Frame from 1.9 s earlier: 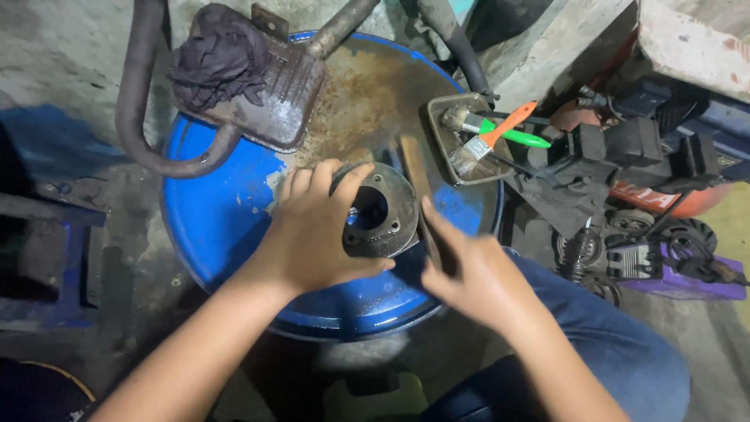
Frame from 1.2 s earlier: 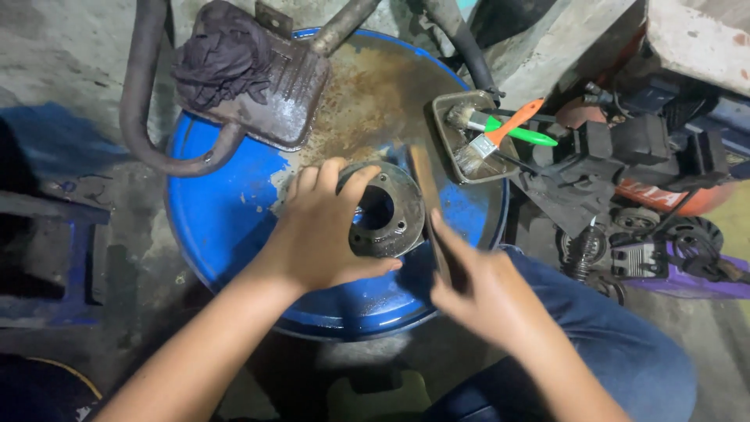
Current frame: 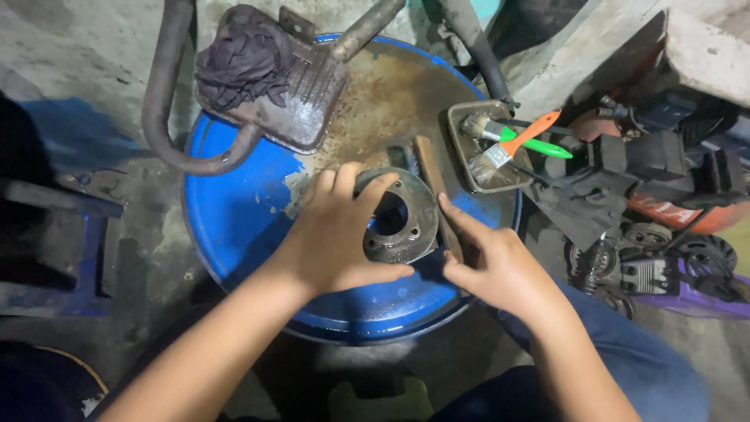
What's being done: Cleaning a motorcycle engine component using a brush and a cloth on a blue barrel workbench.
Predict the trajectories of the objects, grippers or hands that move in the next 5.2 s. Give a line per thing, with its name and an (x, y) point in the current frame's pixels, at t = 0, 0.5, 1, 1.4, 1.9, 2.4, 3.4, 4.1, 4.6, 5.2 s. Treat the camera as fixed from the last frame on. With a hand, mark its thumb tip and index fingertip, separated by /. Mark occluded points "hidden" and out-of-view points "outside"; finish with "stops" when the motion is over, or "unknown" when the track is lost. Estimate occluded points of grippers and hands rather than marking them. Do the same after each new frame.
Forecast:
wooden-handled wire brush: (437, 199) (446, 226) (449, 284) (446, 240) (442, 210) (451, 242) (446, 202) (455, 217) (439, 188) (443, 205)
left hand: (407, 274)/(391, 177) (408, 275)/(394, 173) (408, 278)/(392, 175) (408, 278)/(391, 172) (410, 275)/(393, 165) (409, 277)/(394, 150) (408, 279)/(393, 155) (408, 281)/(396, 156) (408, 281)/(396, 161) (408, 279)/(395, 162)
right hand: (450, 264)/(438, 197) (450, 295)/(445, 222) (437, 358)/(451, 278) (435, 311)/(448, 235) (435, 273)/(443, 203) (463, 321)/(452, 239) (476, 259)/(443, 199) (490, 286)/(456, 218) (455, 248)/(440, 188) (456, 270)/(446, 207)

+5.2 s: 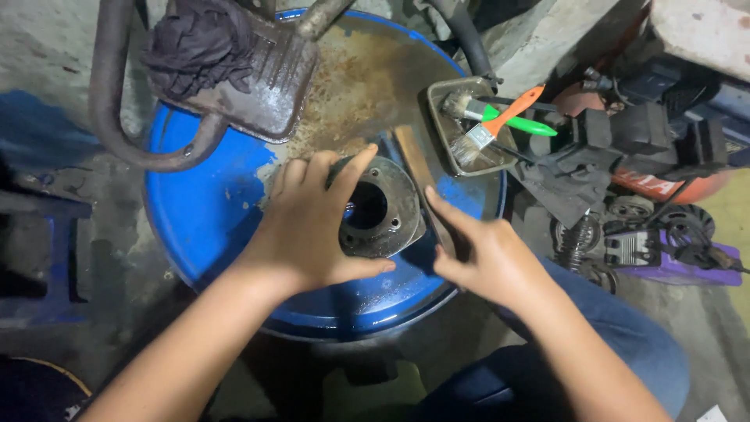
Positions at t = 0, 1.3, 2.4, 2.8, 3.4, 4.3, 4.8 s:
wooden-handled wire brush: (424, 191) (466, 200) (460, 137) (462, 133) (469, 114) (443, 137) (486, 112)
right hand: (440, 258)/(427, 193) (482, 257)/(478, 197) (463, 167)/(482, 123) (463, 182)/(482, 131) (472, 170)/(489, 119) (468, 165)/(472, 145) (510, 144)/(507, 128)

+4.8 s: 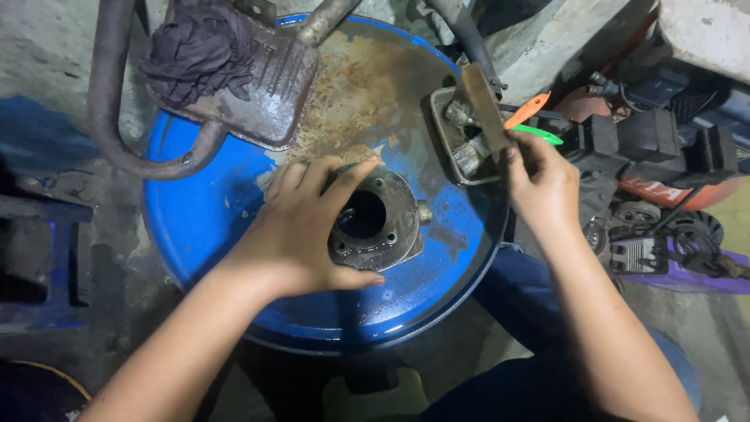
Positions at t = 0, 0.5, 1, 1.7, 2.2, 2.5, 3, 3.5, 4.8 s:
wooden-handled wire brush: (489, 121) (469, 142) stops
orange-handled paintbrush: (503, 130) (503, 130) (513, 123) (572, 113) (493, 161) (492, 161) (490, 183) (491, 197) (502, 169)
right hand: (513, 153)/(511, 136) (523, 124)/(532, 115) (530, 101)/(540, 94) (580, 103)/(575, 104) (494, 149)/(491, 159) (493, 150)/(490, 159) (488, 169)/(483, 184) (490, 179)/(486, 201) (504, 155)/(498, 162)

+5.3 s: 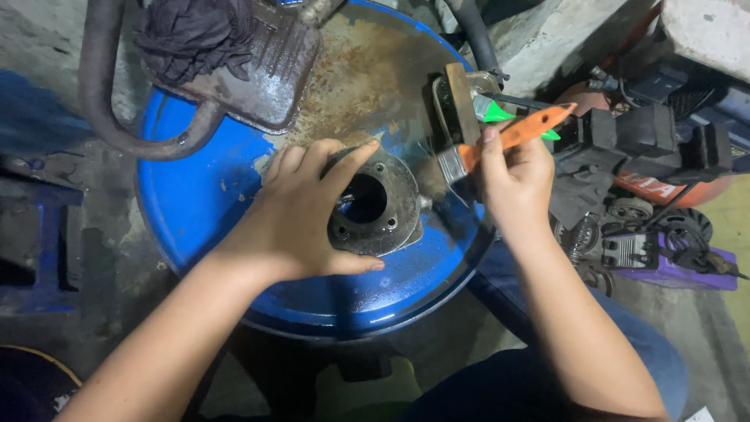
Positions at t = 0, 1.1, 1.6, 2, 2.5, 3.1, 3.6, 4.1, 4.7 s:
orange-handled paintbrush: (495, 144) (526, 132) (563, 128) (576, 128) (548, 137) (530, 138) (568, 123) (548, 134) (532, 137)
left hand: (379, 270)/(375, 145) (230, 305)/(190, 215) (215, 292)/(181, 216) (214, 291)/(180, 216) (213, 289)/(177, 212) (213, 285)/(183, 216) (206, 285)/(187, 220) (207, 288)/(193, 224) (207, 287)/(194, 223)
right hand: (491, 131)/(488, 143) (516, 132)/(519, 135) (573, 112)/(561, 127) (589, 114)/(578, 124) (549, 130)/(546, 131) (522, 139)/(521, 141) (574, 113)/(569, 119) (548, 129)/(550, 136) (529, 134)/(529, 138)

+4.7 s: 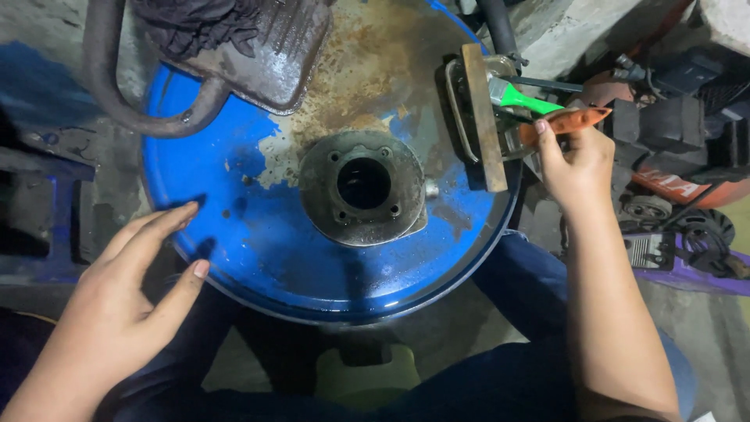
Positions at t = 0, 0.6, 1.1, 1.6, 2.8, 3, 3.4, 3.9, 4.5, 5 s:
orange-handled paintbrush: (547, 128) (552, 128) (550, 127) (564, 124) (514, 152) (509, 161) (505, 142) (501, 185) (483, 220) (509, 185)
left hand: (204, 268)/(193, 204) (208, 269)/(197, 206) (209, 273)/(202, 211) (219, 277)/(218, 222) (228, 279)/(226, 223) (226, 277)/(226, 219) (225, 276)/(223, 220) (224, 277)/(221, 217) (229, 281)/(227, 225) (230, 282)/(229, 224)
right hand: (544, 124)/(543, 129) (552, 123)/(549, 127) (549, 123)/(550, 128) (565, 118)/(560, 119) (517, 140)/(510, 147) (509, 145)/(503, 163) (505, 124)/(496, 139) (497, 172)/(491, 180) (489, 203)/(480, 220) (520, 170)/(510, 183)

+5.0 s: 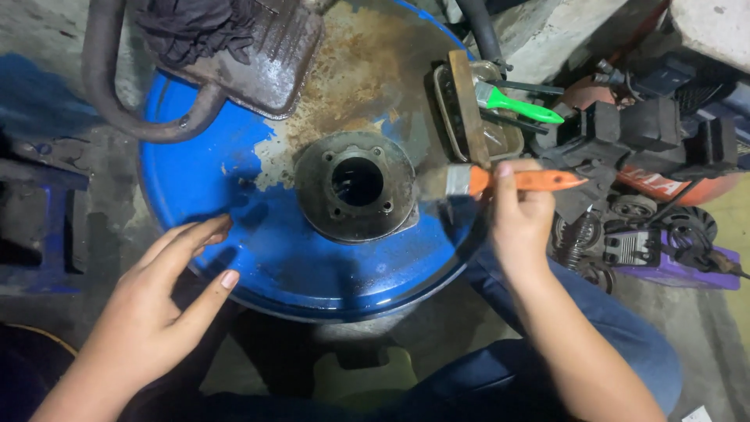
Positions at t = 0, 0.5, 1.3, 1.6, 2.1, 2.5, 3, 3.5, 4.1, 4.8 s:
orange-handled paintbrush: (497, 181) (506, 178) (498, 170) (498, 159) (487, 111) (459, 110) (519, 106) (502, 113) (525, 124) (418, 78)
right hand: (507, 166)/(498, 178) (519, 161)/(509, 173) (504, 156)/(495, 166) (503, 147)/(494, 155) (487, 96)/(481, 111) (451, 92)/(448, 118) (512, 92)/(507, 109) (481, 112)/(491, 125) (521, 105)/(510, 123) (402, 73)/(405, 88)

